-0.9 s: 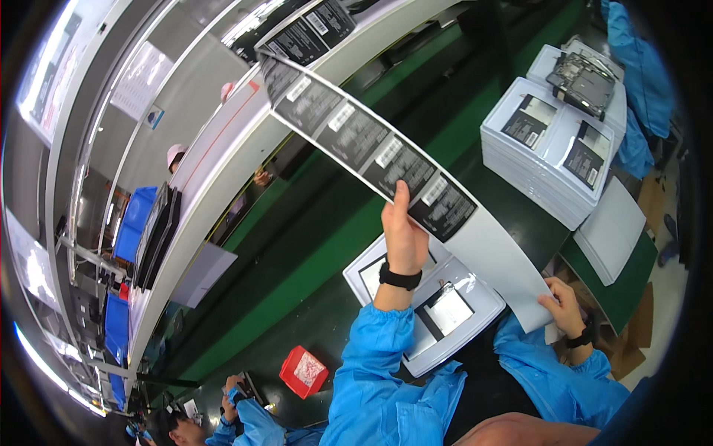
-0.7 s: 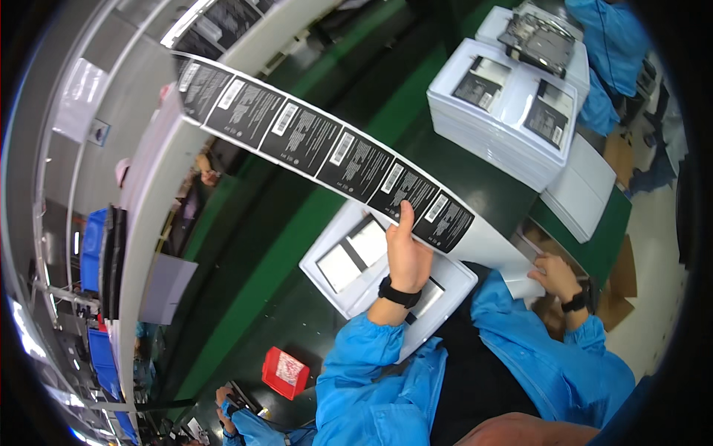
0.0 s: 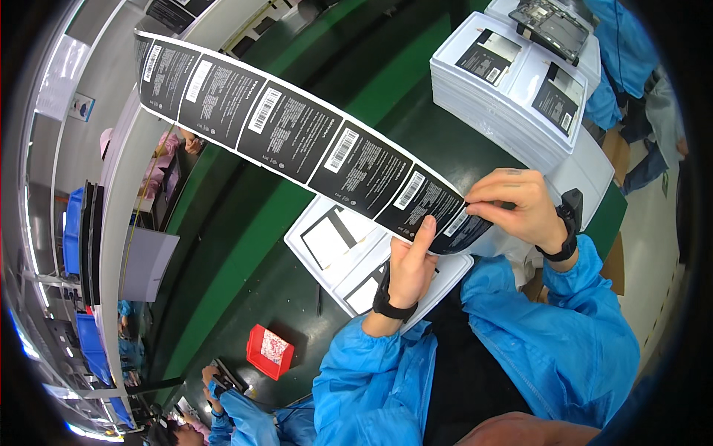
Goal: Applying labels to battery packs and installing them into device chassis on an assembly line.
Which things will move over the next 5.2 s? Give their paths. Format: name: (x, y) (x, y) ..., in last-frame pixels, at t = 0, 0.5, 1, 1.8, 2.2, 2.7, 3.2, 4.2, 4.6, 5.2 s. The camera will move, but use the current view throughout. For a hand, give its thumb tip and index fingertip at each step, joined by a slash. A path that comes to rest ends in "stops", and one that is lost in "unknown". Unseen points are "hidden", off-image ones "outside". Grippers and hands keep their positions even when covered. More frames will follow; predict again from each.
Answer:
long backing strip of black labels: (329, 156) (329, 157) (333, 144) (333, 144) (333, 144) (333, 144) (333, 144) (322, 152) (309, 184) (314, 161)
black barcode label: (460, 229) (460, 225) (528, 172) (355, 298) (331, 238) stops
black barcode label: (418, 204) (427, 219) (396, 153) (396, 153) hidden hidden hidden (436, 219) (424, 254) (429, 252)
left hand: (426, 220)/(432, 198) (433, 231)/(436, 208) (449, 205)/(447, 192) (360, 291)/(366, 280) (312, 275)/(307, 262) (311, 295)/(301, 285) (346, 258)/(327, 239) (376, 278)/(331, 259) (399, 245)/(402, 218) (396, 221)/(406, 201)
right hand: (474, 210)/(471, 200) (477, 216)/(475, 206) (558, 167)/(559, 168) (375, 281)/(373, 269) (354, 229)/(360, 234) (357, 231)/(361, 234) (373, 217)/(374, 212) (444, 204)/(442, 197) (448, 230)/(448, 216) (456, 224)/(457, 221)

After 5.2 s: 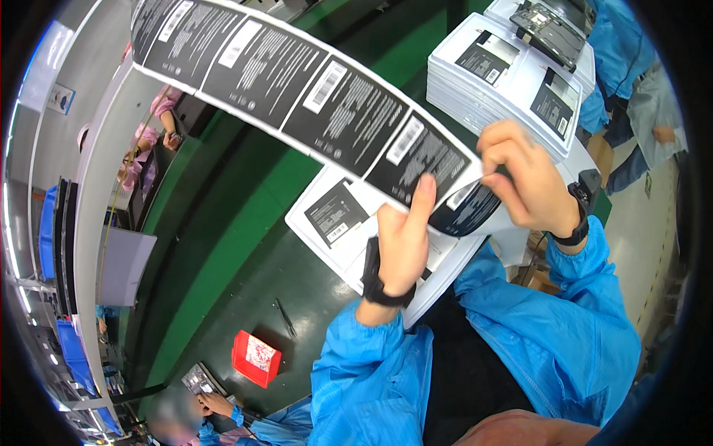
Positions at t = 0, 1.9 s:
long backing strip of black labels: (329, 106) (429, 150)
black barcode label: (466, 207) (385, 274)
left hand: (423, 177)/(428, 159) (381, 305)/(387, 288)
right hand: (488, 178)/(492, 172) (428, 239)/(429, 233)

